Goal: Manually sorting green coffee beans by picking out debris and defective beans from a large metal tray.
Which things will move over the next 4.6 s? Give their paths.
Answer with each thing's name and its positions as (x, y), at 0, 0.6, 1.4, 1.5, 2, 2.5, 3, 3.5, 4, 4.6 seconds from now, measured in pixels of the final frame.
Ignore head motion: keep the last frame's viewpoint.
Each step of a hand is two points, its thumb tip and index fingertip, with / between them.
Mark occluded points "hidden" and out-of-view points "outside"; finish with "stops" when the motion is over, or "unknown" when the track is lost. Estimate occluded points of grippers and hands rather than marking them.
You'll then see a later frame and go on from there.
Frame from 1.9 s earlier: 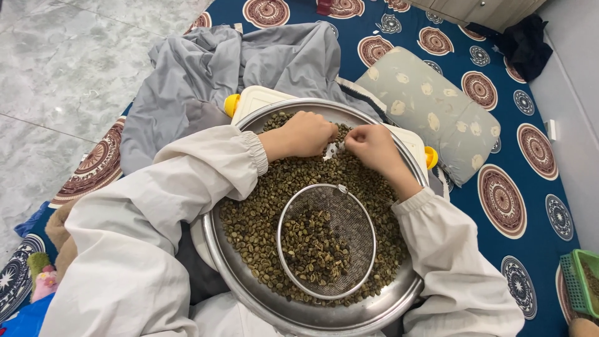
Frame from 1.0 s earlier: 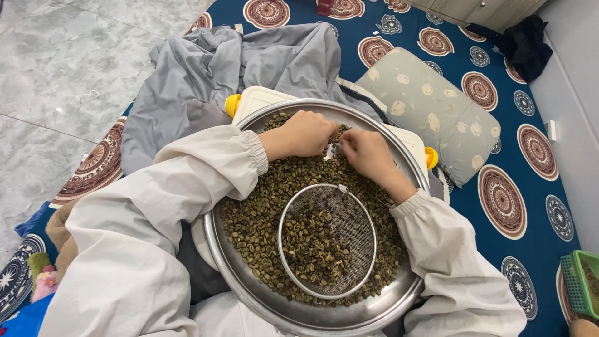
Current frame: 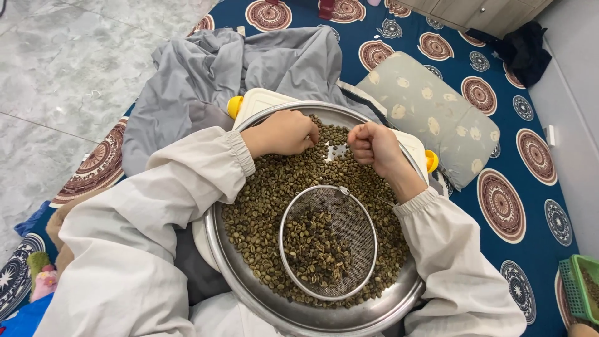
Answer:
left hand: (310, 143)/(313, 143) (327, 118)/(330, 122) (324, 99)/(312, 121) (334, 102)/(309, 125) (322, 148)/(322, 143) (323, 145)/(321, 143) (328, 114)/(327, 120) (324, 105)/(312, 116) (338, 120)/(314, 136) (322, 136)/(316, 138)
right hand: (359, 134)/(352, 138) (334, 150)/(329, 146) (359, 124)/(357, 127) (367, 127)/(363, 125) (352, 116)/(357, 143) (335, 139)/(336, 140) (329, 149)/(328, 145) (332, 147)/(330, 146) (359, 116)/(373, 141) (327, 150)/(326, 145)

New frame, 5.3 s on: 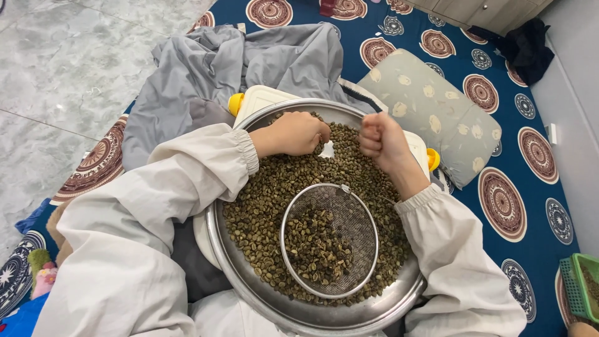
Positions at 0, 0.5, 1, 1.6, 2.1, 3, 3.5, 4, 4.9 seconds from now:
left hand: (316, 137)/(320, 142) (314, 131)/(320, 134) (314, 139)/(317, 142) (314, 135)/(317, 138) (318, 139)/(320, 140) (303, 92)/(306, 92) (324, 119)/(324, 131) (325, 119)/(324, 126) (322, 138)/(320, 143)
right hand: (368, 120)/(371, 125) (341, 134)/(336, 137) (333, 146)/(327, 140) (333, 147)/(329, 141) (363, 123)/(360, 124) (347, 131)/(340, 128) (342, 140)/(339, 135) (339, 144)/(339, 140) (342, 145)/(340, 142)

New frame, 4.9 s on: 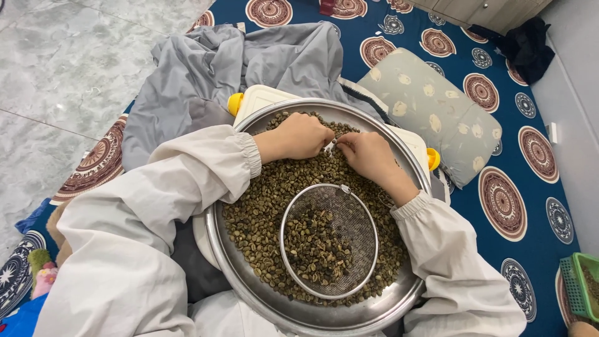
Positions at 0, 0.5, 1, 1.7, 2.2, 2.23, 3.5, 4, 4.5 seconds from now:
left hand: (323, 138)/(321, 143) (321, 129)/(321, 134) (317, 130)/(319, 133) (314, 129)/(311, 128) (316, 131)/(318, 134) (316, 131)/(318, 134) (315, 129)/(320, 131) (318, 133)/(320, 133) (319, 141)/(317, 141)
right hand: (343, 146)/(341, 142) (342, 149)/(339, 145) (367, 119)/(368, 124) (378, 117)/(366, 120) (364, 117)/(354, 117) (362, 118)/(353, 119) (337, 147)/(337, 143) (381, 118)/(379, 120) (369, 125)/(365, 119)

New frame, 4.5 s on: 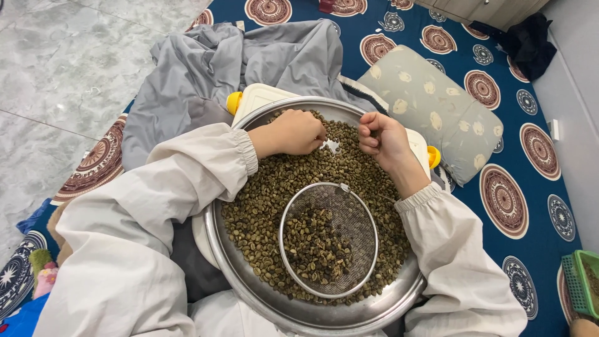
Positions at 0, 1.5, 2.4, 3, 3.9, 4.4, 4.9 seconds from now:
left hand: (319, 140)/(317, 140) (311, 103)/(310, 108) (313, 128)/(315, 130) (313, 128)/(313, 131) (324, 130)/(325, 122) (327, 136)/(327, 133) (322, 104)/(319, 111)
right hand: (368, 124)/(364, 118) (343, 142)/(332, 140) (329, 138)/(330, 133) (330, 139)/(332, 136) (341, 129)/(336, 128) (335, 135)/(333, 137) (373, 117)/(368, 117)

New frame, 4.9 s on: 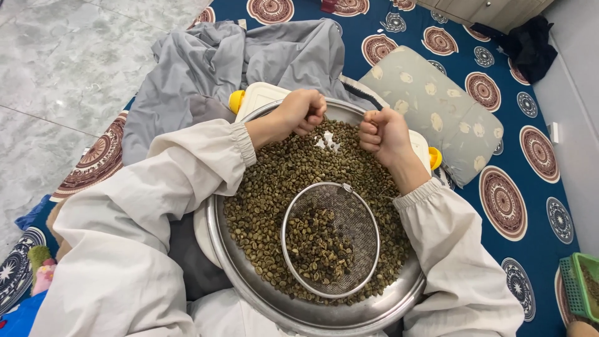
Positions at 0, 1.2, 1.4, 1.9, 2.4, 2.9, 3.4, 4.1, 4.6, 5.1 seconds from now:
left hand: (322, 103)/(319, 110) (324, 116)/(316, 125) (319, 119)/(315, 124) (313, 130)/(310, 128) (317, 134)/(309, 134) (317, 131)/(306, 139) (318, 130)/(310, 135) (317, 105)/(318, 121) (315, 128)/(316, 117) (326, 132)/(328, 132)
right hand: (373, 116)/(368, 117) (327, 139)/(324, 135) (336, 129)/(332, 127) (365, 121)/(358, 118) (331, 141)/(327, 137) (330, 140)/(326, 136) (328, 141)/(329, 138) (359, 109)/(356, 111) (396, 101)/(405, 124) (368, 110)/(355, 108)

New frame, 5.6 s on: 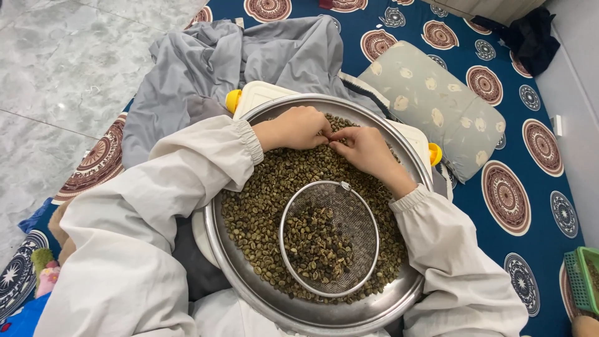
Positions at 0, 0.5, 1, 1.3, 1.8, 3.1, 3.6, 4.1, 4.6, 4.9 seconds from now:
left hand: (325, 139)/(325, 138) (334, 128)/(326, 129) (326, 117)/(322, 125) (323, 138)/(328, 140) (323, 142)/(326, 142) (320, 91)/(308, 99) (337, 110)/(332, 126) (328, 135)/(329, 135) (327, 136)/(326, 133) (330, 133)/(326, 127)
right hand: (336, 147)/(334, 140) (338, 138)/(337, 136) (374, 123)/(368, 119) (347, 140)/(344, 140) (342, 143)/(339, 139) (382, 104)/(377, 124) (355, 115)/(350, 132) (343, 144)/(342, 140) (337, 146)/(338, 143) (347, 134)/(342, 136)

